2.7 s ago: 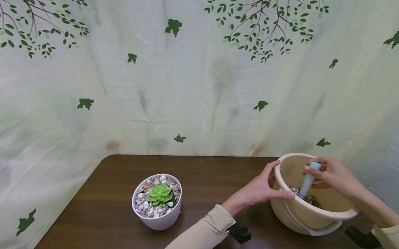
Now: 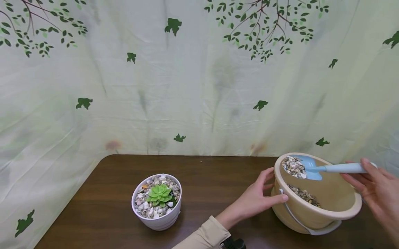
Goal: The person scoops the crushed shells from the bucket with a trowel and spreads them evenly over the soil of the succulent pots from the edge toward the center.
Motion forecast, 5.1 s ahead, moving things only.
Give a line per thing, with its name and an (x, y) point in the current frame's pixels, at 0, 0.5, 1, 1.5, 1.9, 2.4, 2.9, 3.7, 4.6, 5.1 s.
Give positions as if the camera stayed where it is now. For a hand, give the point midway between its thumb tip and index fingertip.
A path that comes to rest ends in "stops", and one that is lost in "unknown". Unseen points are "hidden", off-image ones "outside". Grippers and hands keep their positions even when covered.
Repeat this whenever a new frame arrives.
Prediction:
light blue trowel: (324, 169) (314, 167) (301, 165) (291, 164) (285, 162) (274, 162) (259, 164) (239, 170) (218, 180) (209, 180)
left hand: (276, 181) (268, 195) (256, 206) (238, 215) (221, 222) (201, 228) (173, 239) (125, 226) (139, 196) (144, 192)
right hand: (355, 161) (344, 159) (331, 156) (321, 157) (314, 154) (303, 155) (286, 155) (263, 159) (239, 167) (230, 168)

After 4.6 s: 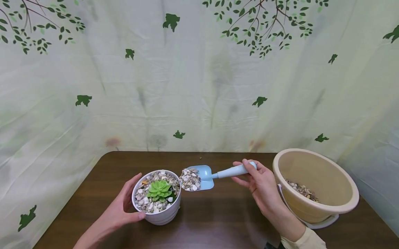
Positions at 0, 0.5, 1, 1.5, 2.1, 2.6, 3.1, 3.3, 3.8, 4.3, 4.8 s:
light blue trowel: (217, 176) (208, 176) (206, 175) (206, 174) (205, 173) (204, 173) (203, 172) (203, 172) (202, 170) stops
left hand: (139, 192) (144, 188) stops
right hand: (238, 163) (229, 165) (225, 165) (225, 164) (224, 161) (222, 161) (221, 160) (221, 159) (219, 158) stops

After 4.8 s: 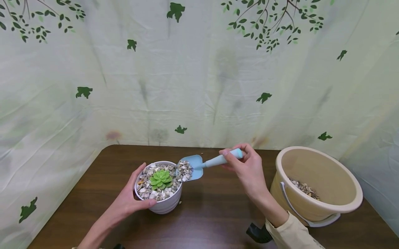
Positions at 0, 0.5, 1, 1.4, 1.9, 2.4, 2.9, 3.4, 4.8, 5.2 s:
right hand: (222, 153) (219, 151) (217, 150) (217, 150) (221, 152) (220, 152) (219, 153) (218, 153) (215, 154) (213, 155)

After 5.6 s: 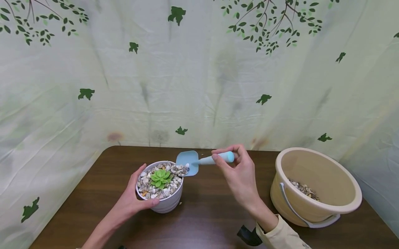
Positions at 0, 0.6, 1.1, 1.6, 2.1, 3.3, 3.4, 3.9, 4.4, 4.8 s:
light blue trowel: (200, 161) (198, 162) (199, 160) (199, 160) (198, 160) (194, 159) (194, 158) (192, 154) (198, 152) (207, 153)
right hand: (212, 156) (210, 156) (210, 156) (210, 157) (208, 158) (203, 165) (203, 164) (205, 159) (216, 151) (228, 150)

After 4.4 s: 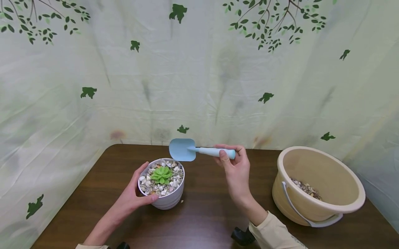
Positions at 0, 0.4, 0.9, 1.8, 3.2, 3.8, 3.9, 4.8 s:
light blue trowel: (199, 150) (209, 152) (224, 163) (274, 171) (316, 169) (308, 181) (307, 182) (303, 179)
right hand: (218, 150) (230, 149) (249, 148) (297, 142) (324, 138) (305, 157) (302, 158) (300, 154)

